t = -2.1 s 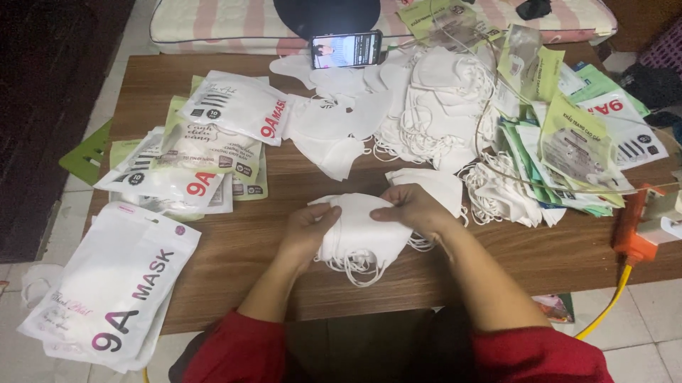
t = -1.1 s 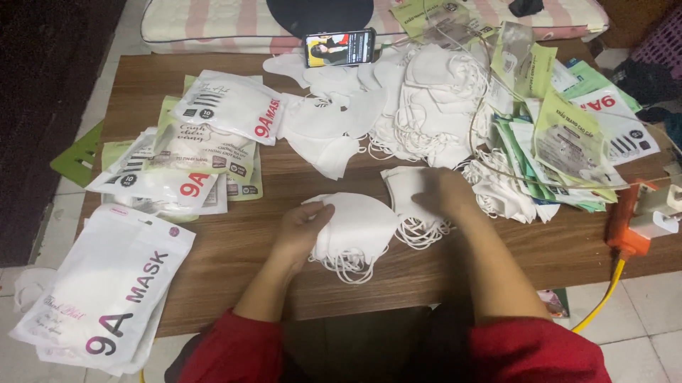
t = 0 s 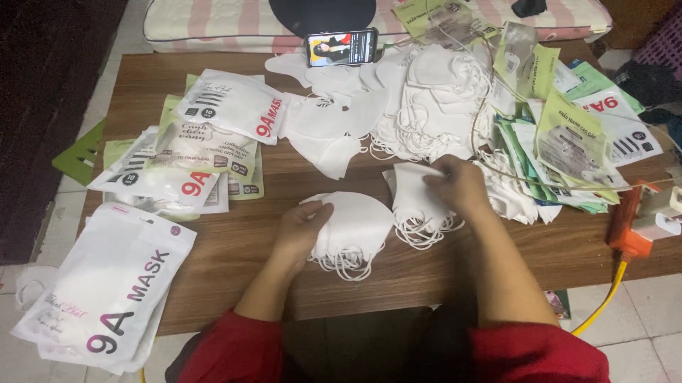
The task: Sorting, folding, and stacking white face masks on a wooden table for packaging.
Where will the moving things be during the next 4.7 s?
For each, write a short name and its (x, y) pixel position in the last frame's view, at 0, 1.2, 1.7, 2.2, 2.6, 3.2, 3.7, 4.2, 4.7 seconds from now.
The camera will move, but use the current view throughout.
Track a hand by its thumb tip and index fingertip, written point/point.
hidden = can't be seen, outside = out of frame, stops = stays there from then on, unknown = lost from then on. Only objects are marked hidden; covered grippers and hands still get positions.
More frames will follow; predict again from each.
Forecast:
white folded face mask: (420, 191) (357, 226) (361, 227) (362, 222) (368, 226) (363, 224) (357, 217) hidden hidden
white folded face mask: hidden (418, 189) (418, 189) (418, 189) (418, 189) (414, 191) (417, 191) (373, 225) (369, 230)
left hand: (332, 203)/(328, 203) (334, 207)/(335, 206) (342, 210)/(336, 208) (337, 208)/(330, 207) (346, 209)/(340, 209) (342, 212)/(334, 210) (335, 205)/(337, 200) (343, 208)/(350, 200) (345, 210)/(350, 204)
right hand: (425, 187)/(429, 176) (366, 214)/(369, 206) (364, 215)/(367, 208) (420, 201)/(423, 174) (420, 201)/(424, 175) (422, 200)/(425, 178) (426, 183)/(425, 176) (374, 212)/(377, 207) (368, 219)/(371, 209)

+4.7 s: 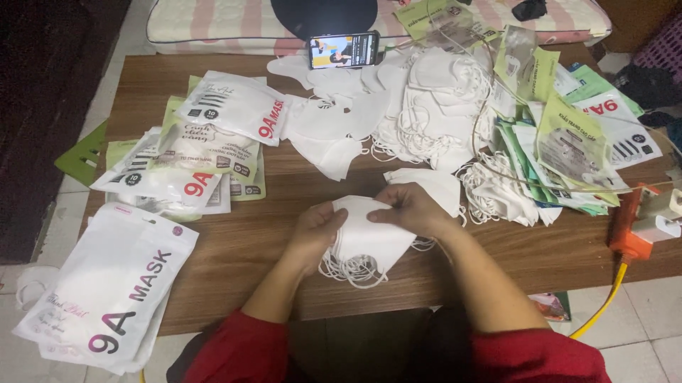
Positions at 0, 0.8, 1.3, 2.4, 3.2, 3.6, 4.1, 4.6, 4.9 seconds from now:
stack of white face masks: (352, 240) (310, 193) (307, 192) (344, 218) (348, 233) (351, 228) stops
small bunch of white face masks: hidden (344, 243) (343, 248) (426, 207) stops
white folded face mask: hidden hidden hidden (430, 198) (362, 227) (357, 220) stops
left hand: (347, 212)/(351, 206) (281, 186)/(277, 166) (280, 186)/(276, 168) (327, 205)/(330, 194) (342, 206)/(343, 205) (332, 202)/(335, 204) stops
right hand: (369, 221)/(372, 211) (343, 204)/(347, 197) (342, 247)/(351, 214) (438, 196)/(438, 179) (362, 216)/(365, 209) (427, 202)/(429, 180) (430, 207)/(432, 182) (439, 199)/(435, 183) (438, 193)/(434, 175)

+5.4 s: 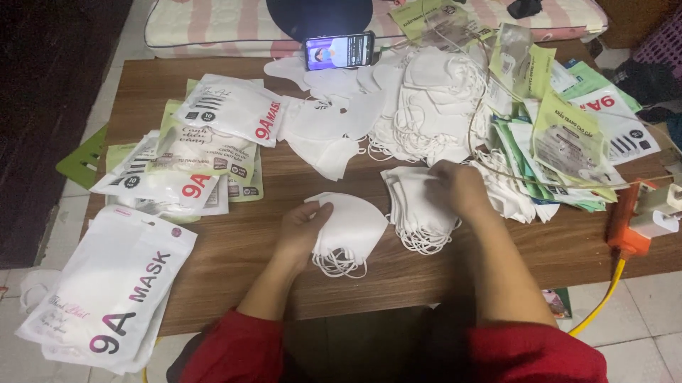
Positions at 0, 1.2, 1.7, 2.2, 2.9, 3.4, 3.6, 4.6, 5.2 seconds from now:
white folded face mask: (424, 194) (360, 231) (356, 222) (355, 222) hidden hidden hidden hidden hidden
white folded face mask: hidden (423, 192) (423, 192) (419, 194) (364, 225) (362, 226) (360, 223) (364, 225) (367, 226)
right hand: (432, 185)/(430, 174) (354, 217)/(357, 210) (428, 202)/(429, 179) (431, 192)/(432, 182) (363, 212)/(368, 208) (360, 215)/(363, 210) (378, 210)/(379, 197) (433, 195)/(432, 178) (438, 196)/(431, 186)

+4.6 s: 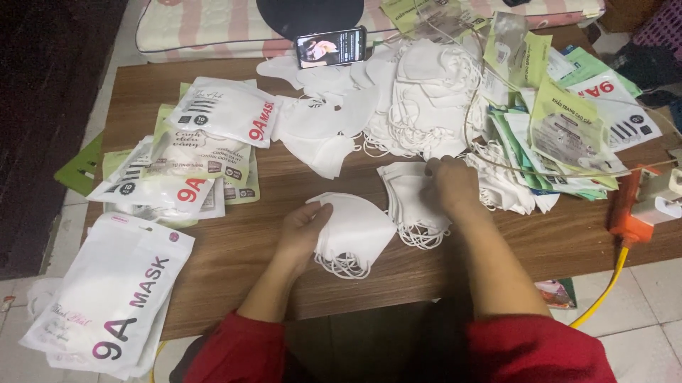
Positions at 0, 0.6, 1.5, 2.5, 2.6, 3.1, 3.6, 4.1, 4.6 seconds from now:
stack of white face masks: (353, 230) (353, 231) (350, 231) (350, 233) (350, 233) (346, 230) (341, 237) (342, 237) (348, 229)
white folded face mask: (412, 190) (412, 190) (412, 190) (425, 193) (425, 193) (439, 185) (366, 228) (362, 229) (359, 220)
right hand: (431, 190)/(430, 173) (436, 191)/(429, 181) (420, 196)/(421, 182) (428, 182)/(419, 174) (426, 184)/(419, 176) (420, 171)/(418, 163) (357, 212)/(359, 206) (353, 215)/(354, 210) (422, 196)/(418, 176)

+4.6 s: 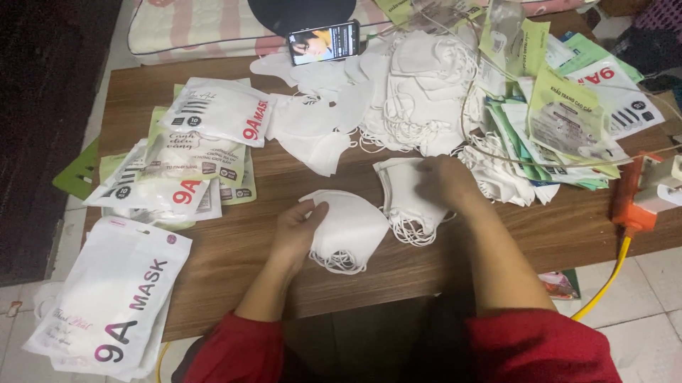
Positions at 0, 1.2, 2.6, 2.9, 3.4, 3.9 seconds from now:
stack of white face masks: (347, 227) (337, 235) (355, 232) (353, 231) (351, 227) (334, 215)
white folded face mask: (411, 187) (366, 219) (361, 224) (360, 224) (359, 218) (341, 207)
left hand: (326, 202)/(327, 202) (326, 203)/(327, 202) (339, 206)/(338, 206) (336, 206)/(333, 204) (339, 204)/(337, 199) (306, 194)/(309, 187)
right hand: (423, 191)/(418, 170) (369, 202)/(366, 196) (426, 196)/(423, 174) (424, 190)/(426, 169) stops

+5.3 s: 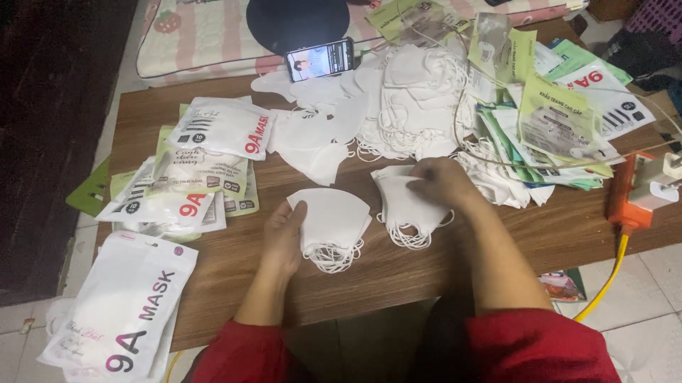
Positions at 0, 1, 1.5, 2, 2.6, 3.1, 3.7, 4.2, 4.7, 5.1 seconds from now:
stack of white face masks: (332, 223) (336, 239) (337, 239) (334, 237) (342, 236) (336, 227) (293, 205) (320, 223) (321, 226) (328, 238)
white folded face mask: (411, 195) (356, 229) (354, 228) (355, 227) (351, 230) (342, 219) hidden hidden hidden hidden
small bunch of white face masks: hidden hidden hidden hidden hidden hidden (334, 243) (406, 201) stops
white folded face mask: hidden hidden hidden hidden hidden hidden hidden (411, 190) (405, 188) (357, 224)
left hand: (306, 203)/(308, 198) (320, 208)/(330, 204) (319, 208)/(328, 205) (316, 207)/(325, 201) (330, 215)/(329, 206) (324, 222)/(324, 201) (278, 202)/(271, 184) (307, 206)/(308, 196) (312, 205)/(312, 199) (326, 210)/(324, 207)
right hand: (413, 189)/(412, 178) (353, 210)/(353, 203) (351, 210)/(350, 203) (356, 208)/(354, 204) (348, 213)/(350, 204) (345, 195)/(342, 201) (339, 234)/(344, 215) (424, 192)/(423, 169) (418, 178)/(419, 170) (366, 206)/(364, 197)

